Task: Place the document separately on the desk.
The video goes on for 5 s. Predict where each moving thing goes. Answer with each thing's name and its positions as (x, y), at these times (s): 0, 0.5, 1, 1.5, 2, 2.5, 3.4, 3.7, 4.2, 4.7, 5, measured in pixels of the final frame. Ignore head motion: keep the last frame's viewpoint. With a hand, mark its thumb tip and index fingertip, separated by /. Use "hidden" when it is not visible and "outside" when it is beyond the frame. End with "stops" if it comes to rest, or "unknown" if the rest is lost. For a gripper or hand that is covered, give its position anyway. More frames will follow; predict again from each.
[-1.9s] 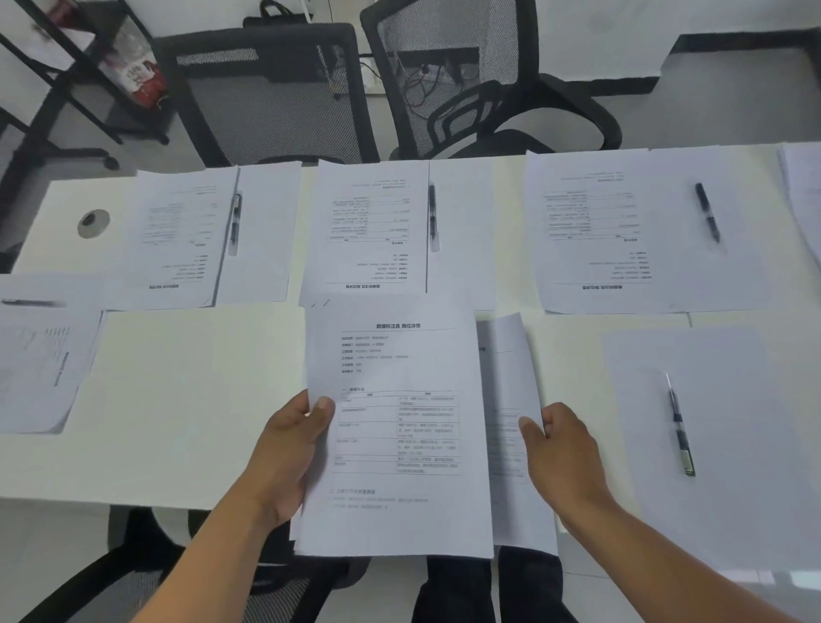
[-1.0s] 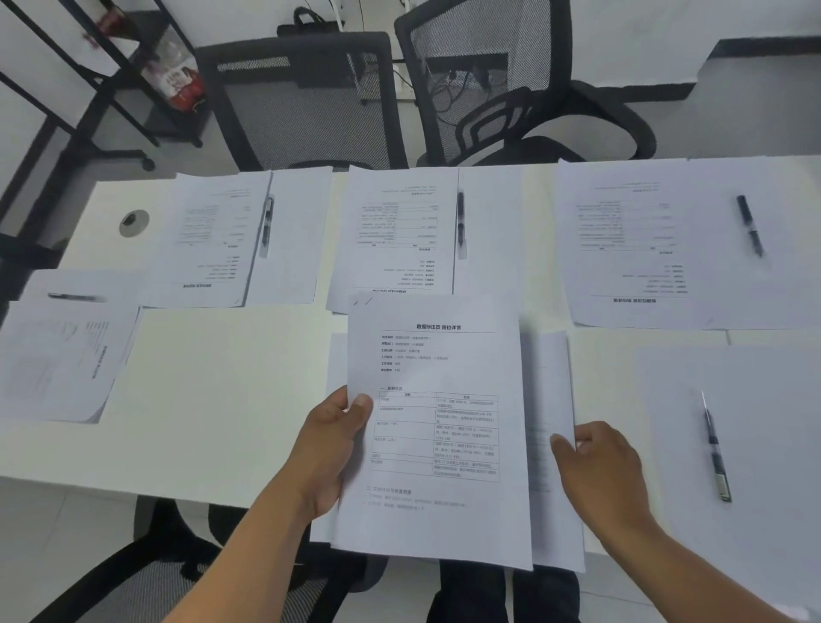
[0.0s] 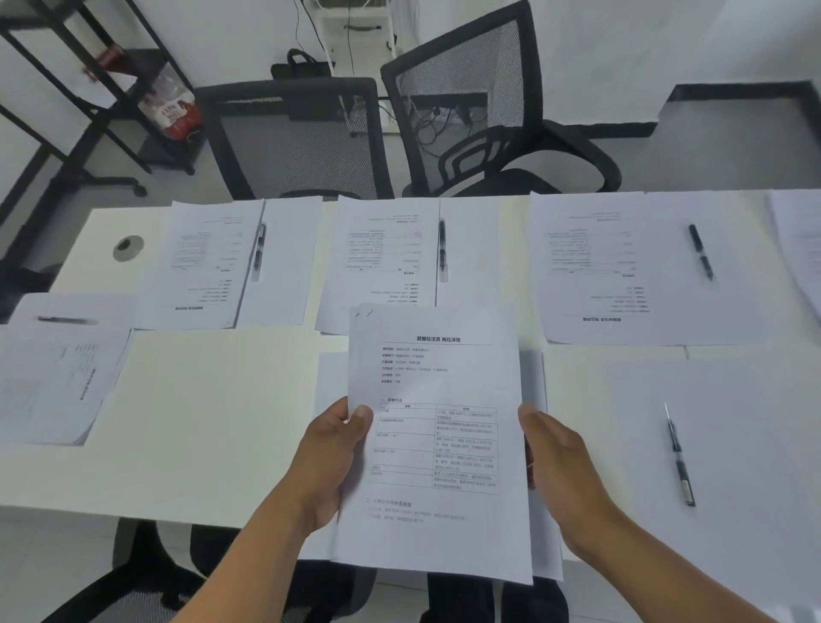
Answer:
stapled printed document: (435, 439) (481, 428) (662, 454) (820, 481) (814, 485) (814, 508) outside outside outside outside outside
stapled printed document: hidden hidden hidden hidden (669, 427) (662, 487) (694, 504) (718, 504) (739, 513) outside outside
left hand: (365, 409)/(385, 405) (406, 395)/(428, 392) (554, 417)/(571, 411) (700, 456)/(702, 449) (695, 454)/(713, 458) (671, 471)/(684, 467) (644, 473)/(654, 467) (661, 469)/(671, 461) (686, 478)/(691, 471) (743, 450)/(759, 455) (774, 435)/(758, 476)
right hand: (520, 415)/(504, 449) (563, 415)/(587, 452) (741, 442)/(776, 485) outside outside outside outside outside outside outside outside

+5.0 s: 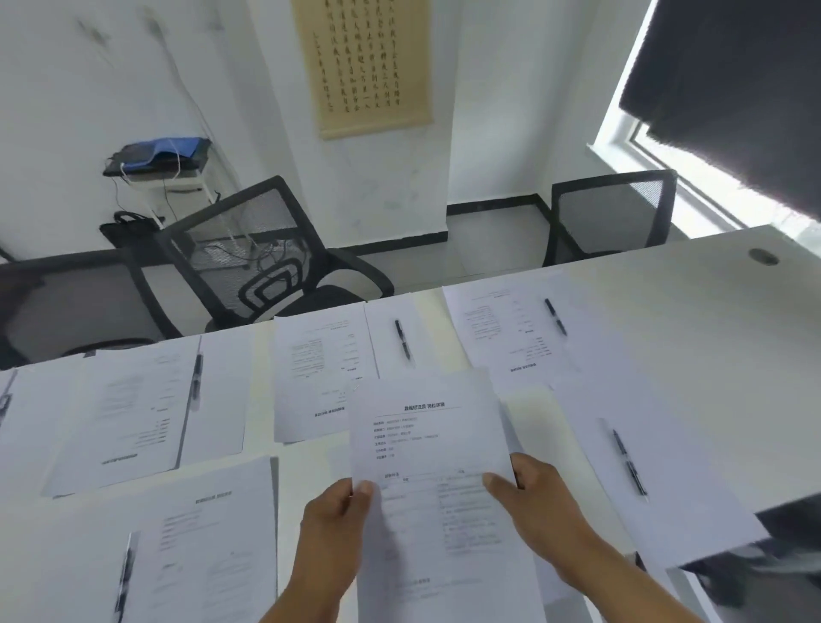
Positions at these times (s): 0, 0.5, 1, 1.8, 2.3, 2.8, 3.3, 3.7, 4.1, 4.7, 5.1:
stapled printed document: (439, 498) (540, 462) (660, 444) (729, 449) (707, 451) (703, 452) (709, 455) stops
left hand: (369, 483)/(353, 523) (475, 442)/(450, 471) (611, 423)/(602, 460) (670, 433)/(671, 451) (654, 439)/(660, 456) (651, 441)/(648, 456) (646, 426)/(652, 445) (659, 392)/(653, 412) (699, 435)/(657, 373) (722, 475)/(663, 401) (683, 511)/(644, 427)
right hand: (488, 475)/(522, 496) (598, 442)/(639, 461) (720, 414)/(749, 433) (776, 421)/(804, 436) (749, 425)/(779, 441) (750, 427)/(771, 438) (750, 421)/(762, 414) (725, 394)/(719, 378) (754, 428)/(742, 358) (778, 468)/(745, 385) (740, 486)/(696, 410)

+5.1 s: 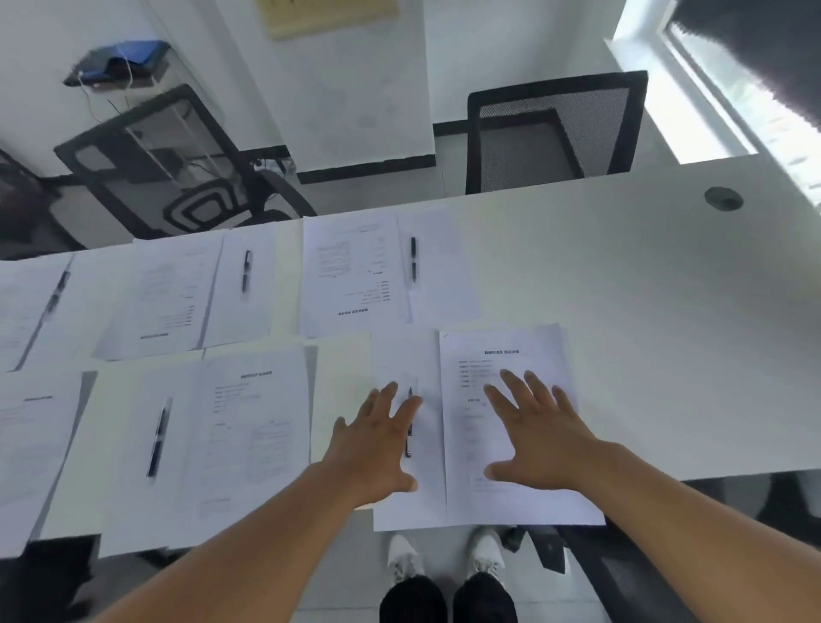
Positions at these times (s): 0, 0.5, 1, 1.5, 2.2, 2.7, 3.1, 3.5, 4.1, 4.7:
left hand: (414, 481)/(416, 392) (413, 476)/(431, 388) (415, 474)/(435, 393) (415, 474)/(435, 391) (418, 467)/(431, 383) (411, 449)/(420, 380) (412, 449)/(424, 377) (380, 456)/(390, 376) (243, 491)/(236, 391) (130, 492)/(142, 398)
right hand: (485, 466)/(489, 380) (479, 474)/(467, 385) (496, 478)/(471, 391) (497, 475)/(471, 388) (496, 472)/(471, 385) (496, 471)/(471, 384) (496, 471)/(471, 383) (467, 470)/(451, 378) (297, 485)/(271, 377) (176, 490)/(184, 392)

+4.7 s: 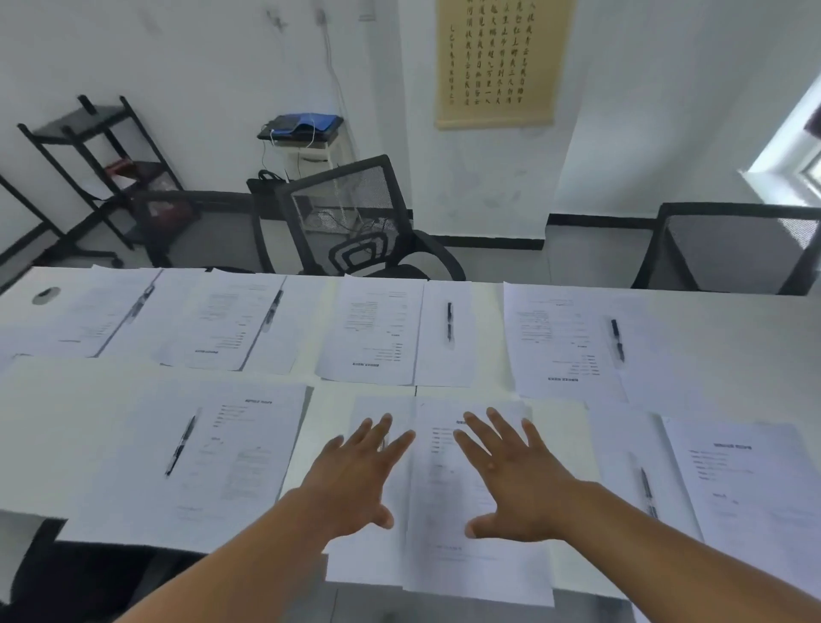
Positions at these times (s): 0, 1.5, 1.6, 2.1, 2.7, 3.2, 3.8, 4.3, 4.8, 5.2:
left hand: (393, 516)/(412, 424) (380, 522)/(409, 438) (380, 522)/(409, 438) (381, 522)/(410, 437) (380, 522)/(404, 429) (347, 466)/(349, 389) (135, 465)/(133, 371) outside outside/(16, 411) (65, 481)/(106, 417)
right hand: (464, 526)/(458, 427) (444, 524)/(447, 445) (442, 523)/(445, 445) (443, 521)/(446, 442) (432, 512)/(442, 439) (380, 462)/(393, 389) (190, 456)/(199, 350) (12, 489)/(40, 375) (28, 499)/(74, 402) (130, 471)/(169, 401)

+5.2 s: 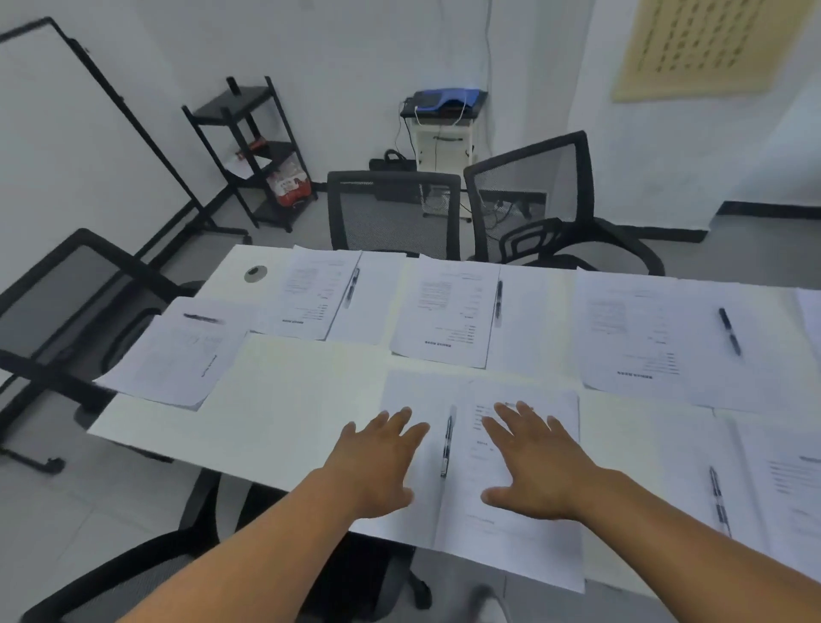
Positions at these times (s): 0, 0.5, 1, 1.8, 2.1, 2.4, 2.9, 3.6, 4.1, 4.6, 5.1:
left hand: (408, 490)/(425, 422) (417, 490)/(452, 426) (427, 490)/(458, 435) (431, 495)/(459, 435) (443, 499)/(473, 439) (444, 497)/(474, 436) (447, 498)/(464, 428) (449, 500)/(459, 430) (453, 500)/(463, 426) (387, 369)/(368, 308) (133, 418)/(90, 353)
right hand: (482, 490)/(485, 412) (477, 496)/(479, 430) (472, 502)/(479, 434) (487, 509)/(495, 439) (499, 515)/(505, 444) (490, 510)/(497, 441) (492, 513)/(498, 442) (490, 513)/(496, 443) (487, 500)/(506, 434) (410, 379)/(423, 315) (199, 412)/(190, 320)

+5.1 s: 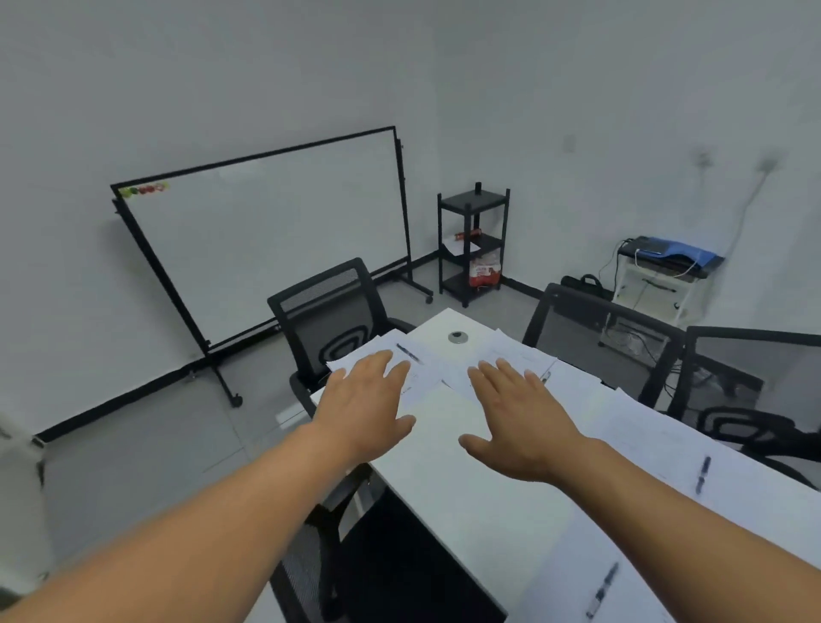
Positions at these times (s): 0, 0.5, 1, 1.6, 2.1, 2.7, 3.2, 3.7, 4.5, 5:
left hand: (414, 411)/(403, 353) (176, 407)/(177, 340) outside/(0, 345) (58, 316)/(55, 312) (101, 276)/(102, 274) (206, 230)/(211, 226) (268, 204)/(275, 201) (317, 193)/(329, 188) (397, 196)/(412, 194) (429, 224)/(445, 227)
right hand: (460, 430)/(472, 360) (207, 427)/(230, 349) (34, 407)/(53, 342) (104, 314)/(121, 298) (122, 278)/(137, 270) (215, 231)/(228, 227) (273, 207)/(286, 204) (319, 194)/(332, 193) (397, 197)/(407, 199) (425, 223)/(429, 227)

